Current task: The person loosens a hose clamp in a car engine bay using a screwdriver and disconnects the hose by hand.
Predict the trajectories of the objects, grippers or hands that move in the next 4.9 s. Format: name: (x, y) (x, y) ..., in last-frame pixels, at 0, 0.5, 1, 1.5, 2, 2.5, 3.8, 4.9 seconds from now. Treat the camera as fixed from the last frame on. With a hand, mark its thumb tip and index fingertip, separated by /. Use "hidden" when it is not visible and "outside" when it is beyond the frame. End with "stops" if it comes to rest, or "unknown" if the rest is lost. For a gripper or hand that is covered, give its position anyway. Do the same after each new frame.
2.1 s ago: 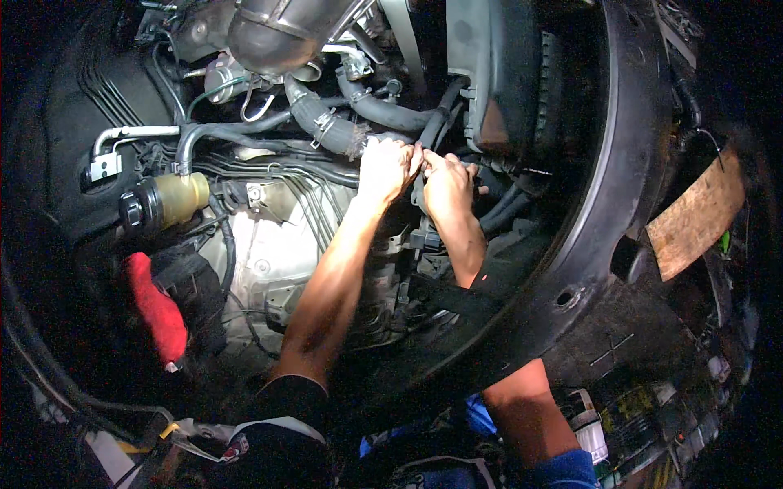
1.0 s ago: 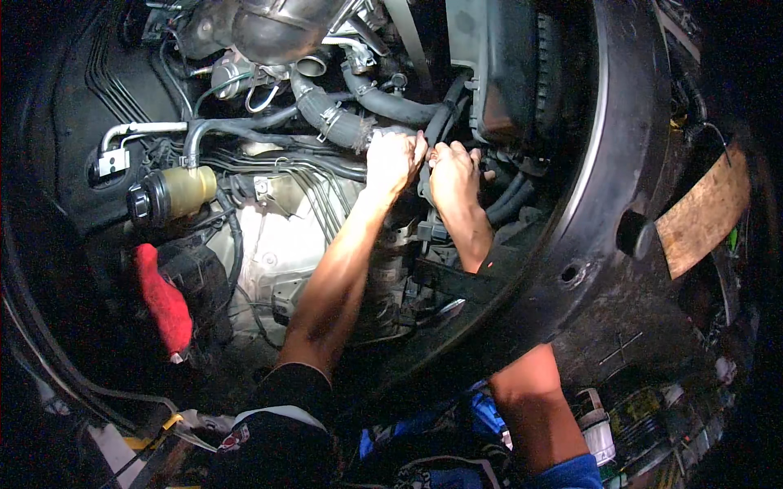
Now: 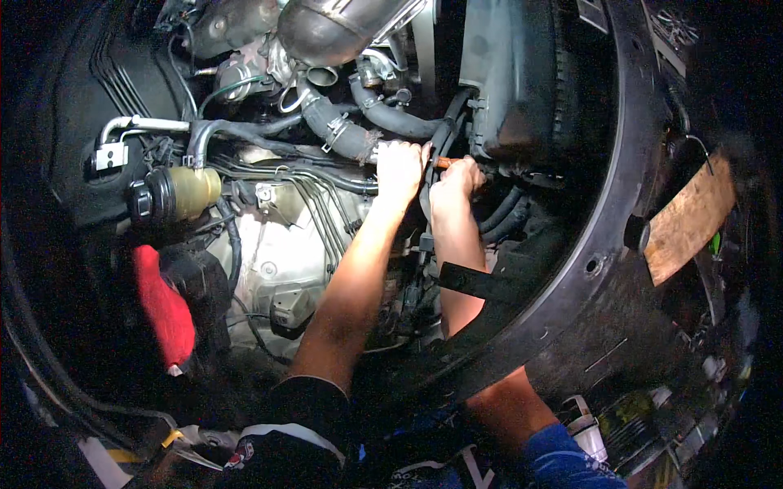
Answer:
orange-handled screwdriver: (438, 161) (426, 166) (435, 162) (438, 160) (436, 171) (433, 169) (456, 172) (437, 167)
left hand: (429, 146)/(415, 159) (426, 155)/(407, 155) (432, 154)/(411, 147) (445, 163)/(425, 157) (445, 179)/(425, 170) (439, 177)/(425, 165) (446, 167)/(435, 163) (437, 163)/(422, 154)
right hand: (468, 152)/(467, 156) (442, 159)/(437, 163) (454, 149)/(454, 155) (459, 148)/(476, 160) (464, 162)/(481, 173) (452, 163)/(475, 169) (465, 168)/(459, 171) (460, 148)/(454, 148)

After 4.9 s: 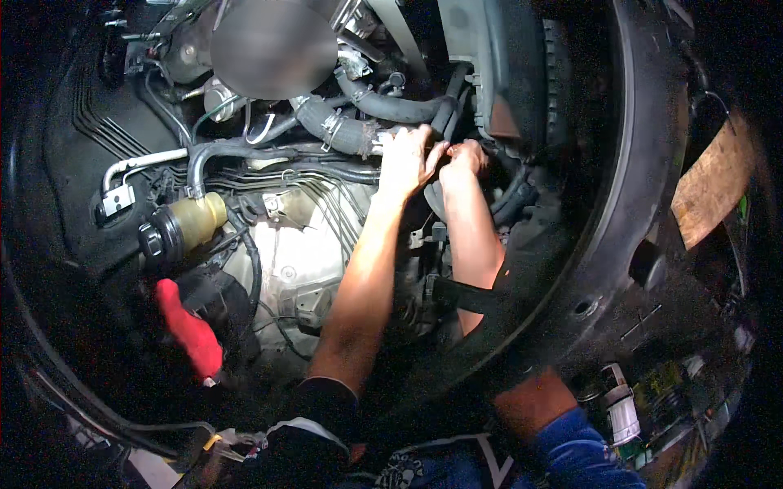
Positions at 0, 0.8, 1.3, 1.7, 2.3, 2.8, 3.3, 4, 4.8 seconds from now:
left hand: (445, 145)/(429, 138) (437, 146)/(430, 146) (449, 149)/(441, 136) (449, 150)/(440, 132) (444, 154)/(434, 136) (445, 154)/(435, 136) (447, 156)/(439, 135) (391, 138)/(410, 143) (391, 137)/(403, 147)
right hand: (468, 126)/(462, 127) (464, 136)/(451, 136) (460, 128)/(462, 130) (465, 129)/(464, 135) (464, 136)/(482, 143) (474, 130)/(486, 142) (467, 136)/(492, 143) (462, 137)/(490, 136) (478, 137)/(485, 140)

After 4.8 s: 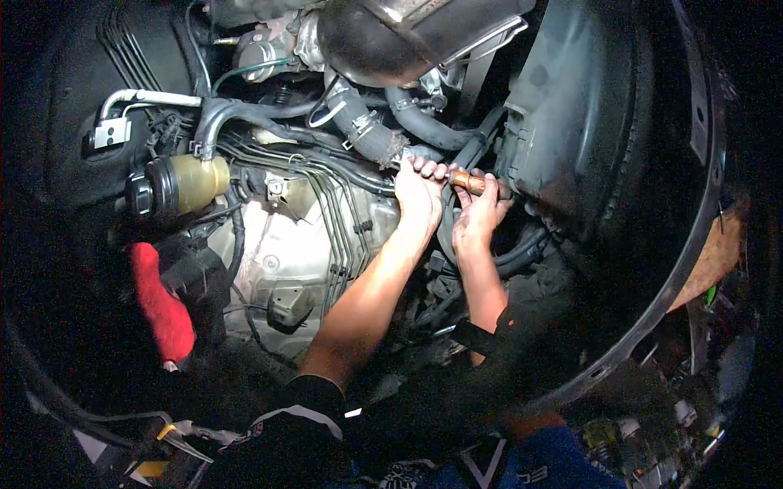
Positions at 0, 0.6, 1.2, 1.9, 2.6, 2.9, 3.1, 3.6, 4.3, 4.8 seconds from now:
orange-handled screwdriver: (451, 175) (452, 185) (444, 181) (430, 191) (417, 210) (422, 206) (415, 201) (437, 191) (427, 179) (427, 173)
left hand: (406, 153)/(416, 167) (408, 159)/(421, 164) (402, 156)/(414, 162) (401, 159)/(408, 164) (397, 166)/(405, 174) (398, 164)/(407, 171) (357, 175)/(342, 167) (372, 157)/(361, 150) (375, 158)/(367, 155) (373, 152)/(364, 151)
right hand: (489, 178)/(493, 183) (490, 185)/(491, 189) (478, 184)/(490, 187) (453, 198)/(465, 200) (425, 233)/(430, 209) (433, 223)/(437, 198) (423, 219)/(425, 196) (435, 198)/(442, 184) (421, 179)/(438, 179) (421, 170)/(438, 175)

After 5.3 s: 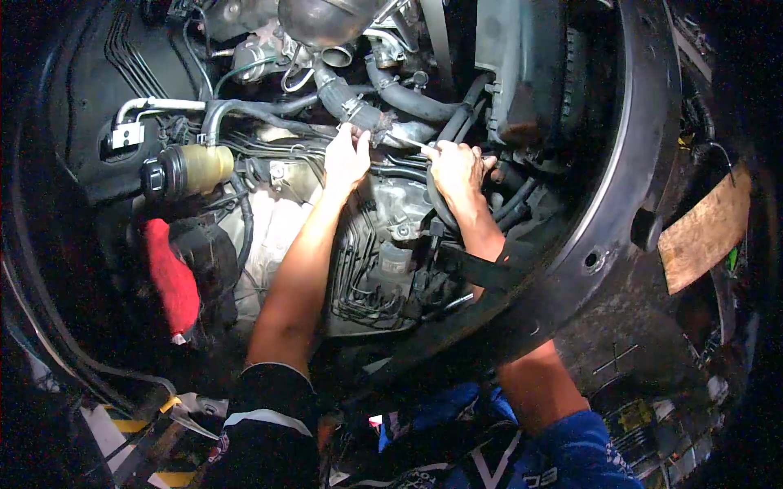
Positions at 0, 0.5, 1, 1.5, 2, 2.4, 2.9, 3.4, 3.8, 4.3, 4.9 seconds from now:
left hand: (369, 131)/(359, 134) (362, 134)/(355, 139) (345, 111)/(359, 121) (346, 113)/(361, 119) (341, 113)/(355, 113) (349, 114)/(353, 114) (402, 138)/(369, 119) (405, 135)/(375, 118) (407, 136)/(373, 121) (407, 130)/(369, 117) (400, 121)/(374, 115)
right hand: (426, 146)/(440, 156) (406, 139)/(426, 150) (409, 134)/(430, 132) (405, 141)/(429, 158) (404, 144)/(427, 156) (410, 144)/(434, 157) (409, 142)/(431, 153) (412, 140)/(434, 158) (419, 140)/(435, 146) (413, 140)/(427, 149) (413, 130)/(431, 149)

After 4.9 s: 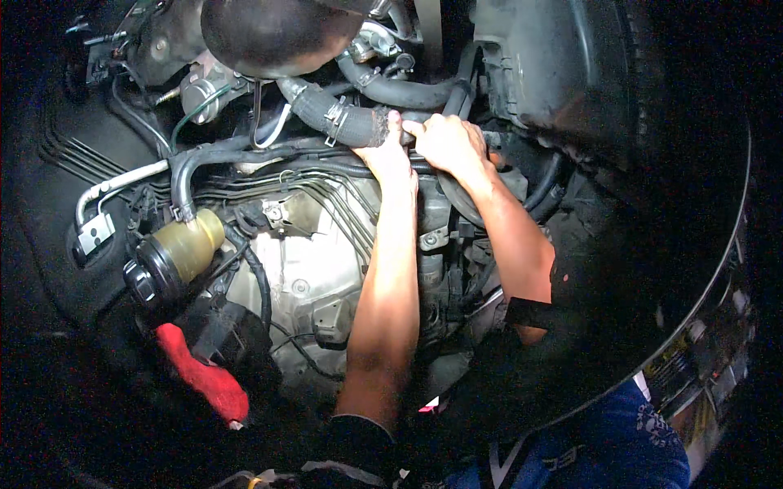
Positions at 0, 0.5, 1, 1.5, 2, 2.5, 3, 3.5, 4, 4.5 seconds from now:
orange-handled screwdriver: (415, 136) (422, 130) (418, 130) (421, 125) (417, 141) (444, 143) (450, 142) (447, 142) (434, 143) (438, 139)
left hand: (391, 116)/(358, 115) (402, 119)/(363, 112) (400, 116)/(363, 122) (399, 114)/(365, 116) (404, 124)/(409, 137) (398, 119)/(410, 117) (400, 103)/(405, 124) (404, 112)/(402, 134) (380, 114)/(387, 130) (401, 108)/(397, 128)
right hand: (408, 124)/(431, 138) (423, 127)/(435, 133) (412, 123)/(432, 134) (412, 121)/(439, 130) (417, 141)/(436, 154) (447, 154)/(464, 143) (448, 151)/(463, 143) (449, 156)/(455, 139) (432, 144)/(439, 144) (433, 126)/(457, 135)

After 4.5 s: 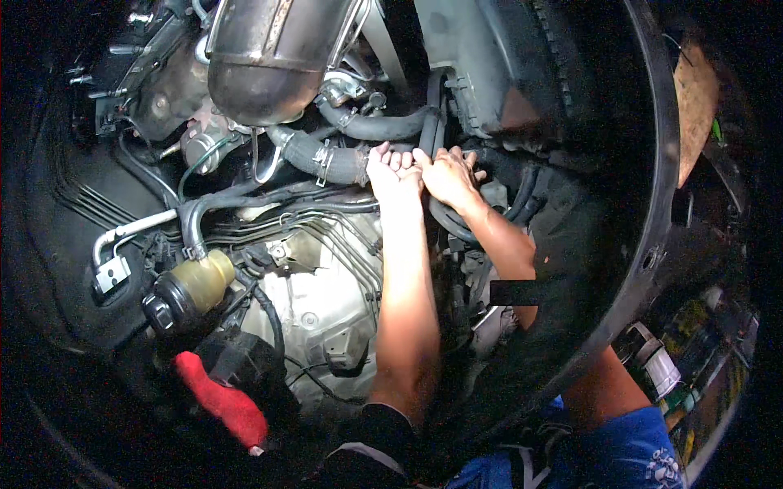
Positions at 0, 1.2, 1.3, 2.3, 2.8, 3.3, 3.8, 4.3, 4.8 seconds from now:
orange-handled screwdriver: (422, 163) (427, 162) (430, 162) (430, 157) (451, 151) (435, 158) (436, 158) (429, 160) (420, 160)
left hand: (384, 138)/(383, 157) (377, 147)/(394, 150) (376, 147)/(394, 149) (374, 147)/(386, 155) (404, 129)/(415, 140) (387, 148)/(395, 165) (393, 150)/(405, 149) (382, 153)/(398, 154) (371, 157)/(383, 161)
right hand: (416, 151)/(440, 156) (418, 162)/(439, 158) (415, 165)/(435, 159) (438, 135)/(458, 141) (472, 137)/(468, 139) (458, 141)/(467, 139) (453, 143)/(459, 138) (455, 143)/(457, 144) (446, 143)/(455, 146)

